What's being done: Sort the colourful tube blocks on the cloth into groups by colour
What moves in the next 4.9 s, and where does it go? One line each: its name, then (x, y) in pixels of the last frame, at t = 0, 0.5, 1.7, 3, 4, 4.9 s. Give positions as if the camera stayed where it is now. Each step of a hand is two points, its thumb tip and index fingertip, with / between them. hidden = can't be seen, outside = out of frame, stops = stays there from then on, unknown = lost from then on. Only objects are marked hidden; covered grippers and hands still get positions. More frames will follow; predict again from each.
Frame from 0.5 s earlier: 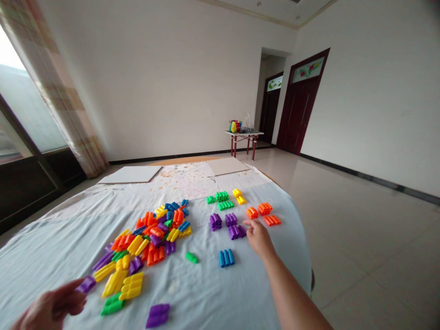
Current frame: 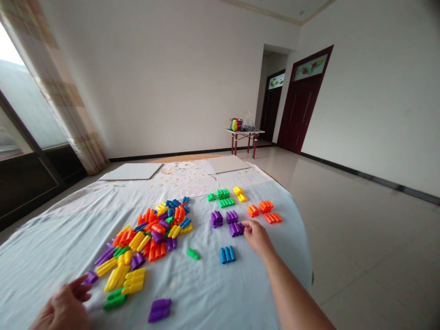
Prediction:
yellow three-tube block: (116, 278) (116, 278) (116, 278) (161, 272) (180, 256) (249, 190)
green single-tube block: (193, 254) (193, 254) (182, 260) (187, 247) stops
right hand: (247, 230)/(241, 225) (251, 230)/(247, 230) (187, 262)/(175, 258) (158, 285)/(152, 270) (180, 265)/(173, 249) (253, 191)/(246, 186)

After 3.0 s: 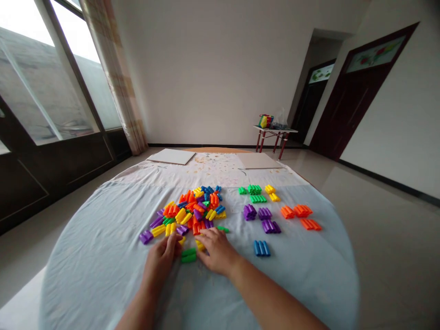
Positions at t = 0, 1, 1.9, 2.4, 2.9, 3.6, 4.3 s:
yellow three-tube block: (200, 244) (216, 235) (281, 188) stops
yellow three-tube block: (221, 214) (221, 214) (221, 214) (221, 214) (221, 214) (216, 215) (218, 224)
blue two-tube block: (220, 209) (220, 209) (220, 209) (220, 209) (220, 209) (223, 221) (226, 235)
yellow two-tube block: (211, 214) (211, 214) (211, 214) (211, 214) (211, 214) (210, 214) (219, 238)
left hand: (177, 233)/(182, 241) (166, 232)/(170, 235) unknown
right hand: (199, 253)/(194, 240) (217, 242)/(211, 227) (285, 191)/(278, 184) (283, 191)/(274, 185) (268, 200)/(260, 197) (220, 221)/(210, 212) (226, 247)/(215, 221)

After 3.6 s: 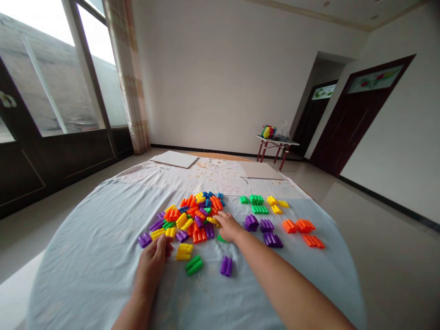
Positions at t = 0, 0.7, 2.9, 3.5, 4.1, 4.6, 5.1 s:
yellow three-tube block: (217, 223) (220, 232) (282, 201) stops
green two-tube block: (194, 265) (194, 265) (194, 265) (194, 265) (194, 265) (189, 297) (189, 312)
yellow three-tube block: (184, 251) (184, 251) (184, 251) (184, 251) (184, 251) (190, 270) (191, 286)
blue two-tube block: (224, 229) (228, 245) (236, 240) stops
yellow two-tube block: (212, 221) (220, 247) (225, 238) stops
orange three-tube block: (199, 235) (199, 235) (199, 235) (199, 235) (199, 235) (207, 275) (208, 284)
orange tube block: hidden hidden hidden hidden hidden (196, 250) (207, 255)
left hand: (167, 235)/(173, 241) (166, 233)/(171, 240) (164, 234)/(165, 244) (166, 234)/(170, 241) (157, 235)/(166, 238) (158, 234)/(165, 236) (168, 235)/(164, 228)
right hand: (222, 229)/(212, 219) (227, 257)/(217, 229) (286, 203)/(275, 197) (215, 218)/(210, 208) (187, 235)/(188, 221) (204, 296)/(196, 263) (227, 270)/(221, 264)

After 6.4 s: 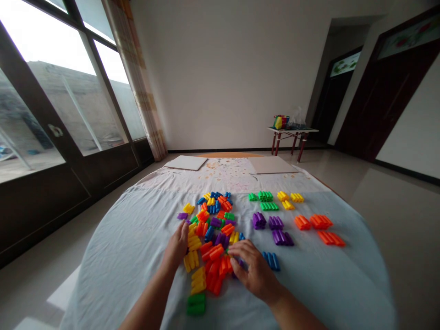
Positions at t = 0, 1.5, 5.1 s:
orange tube block: (214, 253) (212, 237) (296, 218)
left hand: (185, 224)/(187, 223) (171, 232)/(180, 234) (171, 232)/(180, 233)
right hand: (234, 261)/(227, 256) (215, 245)/(207, 230) (292, 216)/(278, 205)

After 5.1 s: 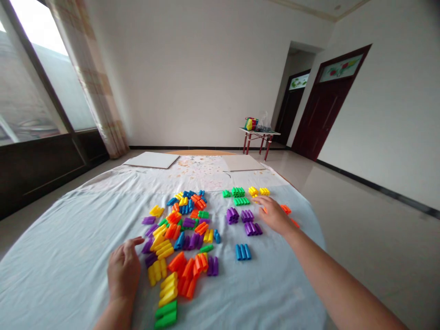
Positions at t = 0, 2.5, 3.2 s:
orange tube block: (201, 262) hidden (189, 256)
right hand: (261, 209)/(250, 200) (240, 242)/(233, 235) (197, 258)/(186, 257)

